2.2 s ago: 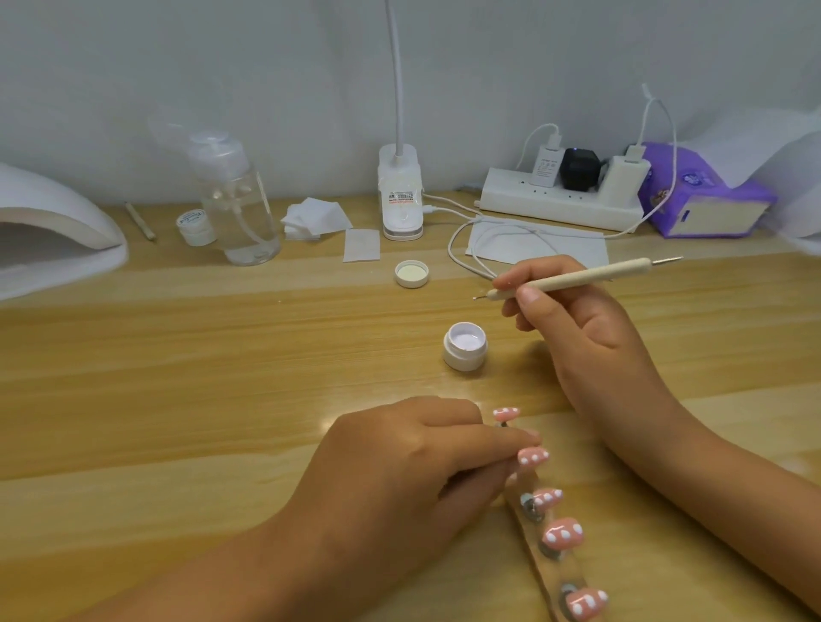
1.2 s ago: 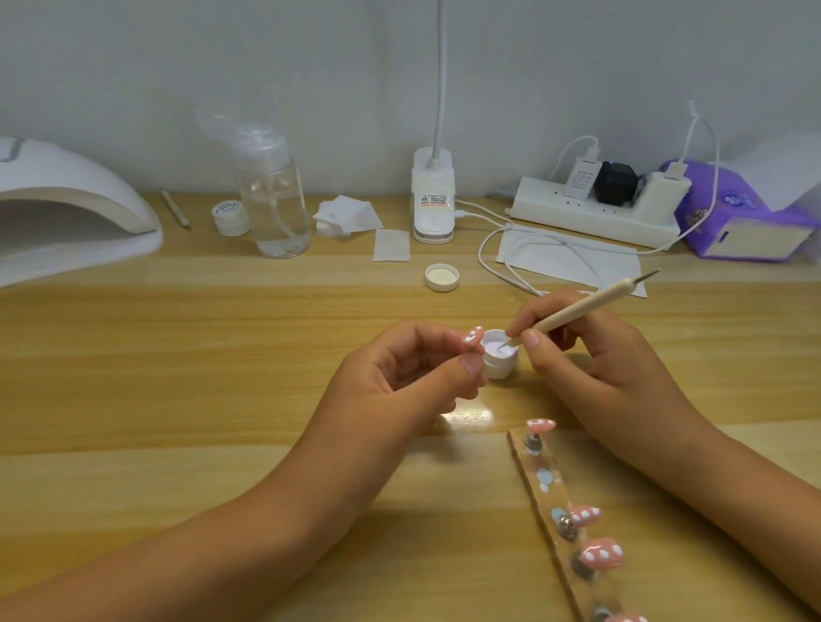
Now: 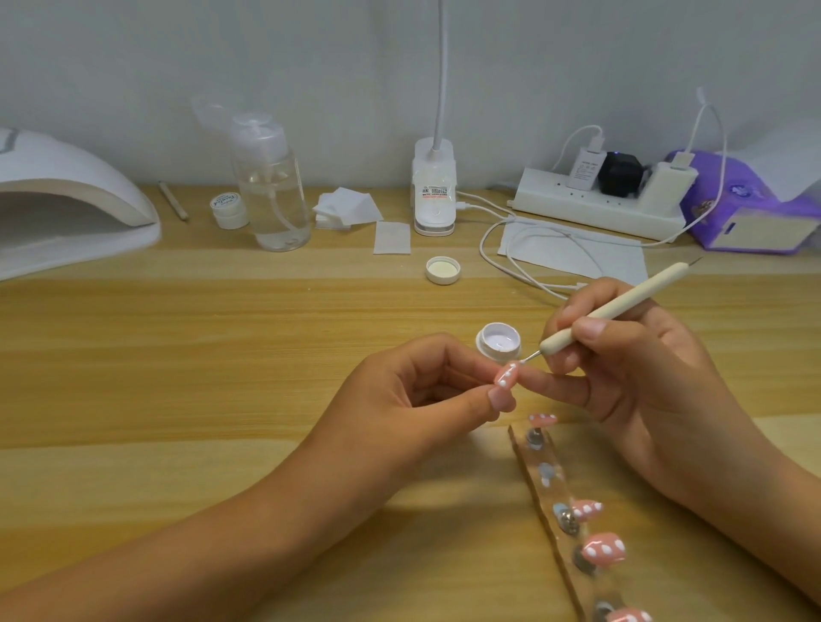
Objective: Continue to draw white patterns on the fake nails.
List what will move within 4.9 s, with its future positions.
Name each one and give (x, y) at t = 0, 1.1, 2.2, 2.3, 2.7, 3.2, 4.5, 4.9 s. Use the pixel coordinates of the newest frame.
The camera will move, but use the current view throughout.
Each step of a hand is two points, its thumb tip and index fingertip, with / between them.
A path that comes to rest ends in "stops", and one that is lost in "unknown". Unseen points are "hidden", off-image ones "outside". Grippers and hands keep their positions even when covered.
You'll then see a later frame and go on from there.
cream dotting tool: (613, 309) (617, 300) (608, 312) (608, 311) (613, 308) (631, 289) (638, 286) (613, 311)
pink polka-dot fake nail: (507, 376) (509, 379) (509, 384) (508, 383) (513, 383) (525, 399) (510, 375) (511, 377)
left hand: (517, 402)/(522, 387) (518, 403)/(524, 393) (519, 408)/(525, 399) (518, 408)/(525, 396) (527, 412)/(525, 397) (521, 427)/(521, 416) (518, 408)/(522, 391) (520, 406)/(522, 390)
right hand: (567, 331)/(570, 336) (565, 331)/(567, 322) (564, 352)/(564, 347) (569, 349)/(564, 346) (575, 342)/(568, 339) (561, 303)/(566, 301) (581, 292)/(578, 292) (575, 343)/(573, 341)

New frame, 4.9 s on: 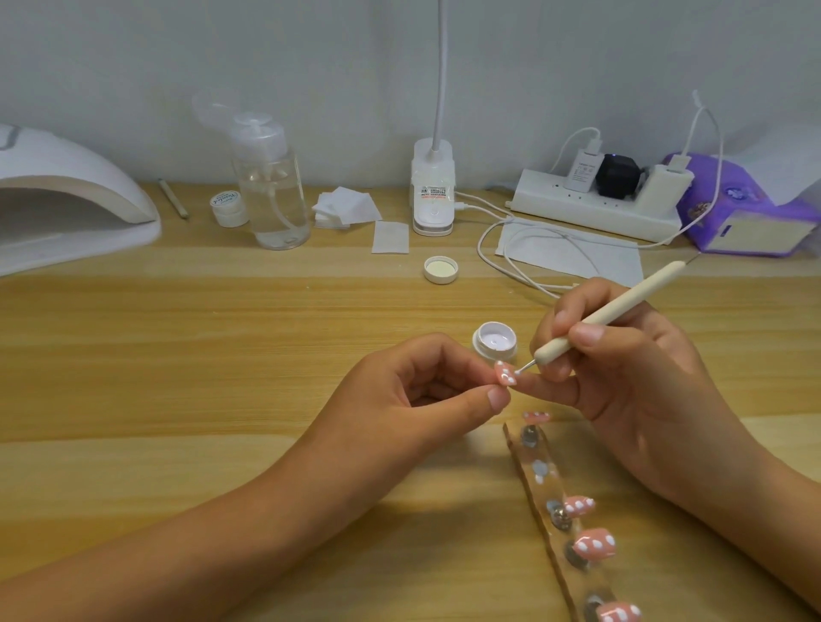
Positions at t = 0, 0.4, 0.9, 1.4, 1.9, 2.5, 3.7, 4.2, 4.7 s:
cream dotting tool: (609, 312) (606, 315) (610, 313) (627, 300) (621, 287) (656, 277) (560, 360) stops
pink polka-dot fake nail: (505, 375) (505, 376) (507, 377) (508, 380) (570, 461) (550, 449) hidden hidden outside
wooden holder strip with pink dotted nails: (559, 518) (559, 518) (559, 518) (559, 518) (559, 518) (559, 518) (559, 518) (730, 436) outside
left hand: (514, 403)/(516, 388) (517, 406)/(518, 393) (513, 407)/(513, 390) (518, 408)/(514, 392) (586, 472)/(560, 466) (546, 466)/(539, 468) unknown
right hand: (569, 342)/(567, 339) (550, 348)/(561, 349) (568, 341)/(563, 342) (598, 323)/(599, 321) (611, 283)/(609, 281) (612, 262)/(599, 255) unknown

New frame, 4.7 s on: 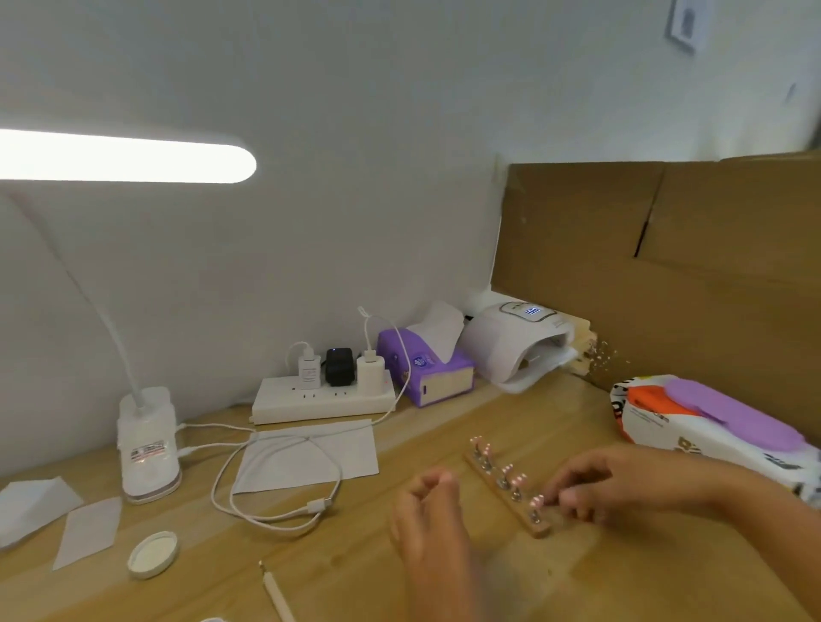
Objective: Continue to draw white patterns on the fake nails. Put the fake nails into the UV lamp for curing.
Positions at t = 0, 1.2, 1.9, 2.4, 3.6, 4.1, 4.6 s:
holder strip with pale pink nails: hidden (575, 351) (581, 352) (586, 346) (593, 350) hidden hidden
left hand: (431, 471)/(435, 472) (491, 427)/(486, 425) (493, 429)/(495, 432) (484, 430)/(489, 429) (494, 430)/(487, 419) (495, 429)/(486, 417) (480, 430)/(482, 428)
right hand: (553, 495)/(542, 498) (551, 391)/(547, 387) (563, 370)/(572, 381) (567, 366)/(574, 367) (562, 372)/(576, 345) (556, 368)/(566, 347) (587, 527)/(566, 510)

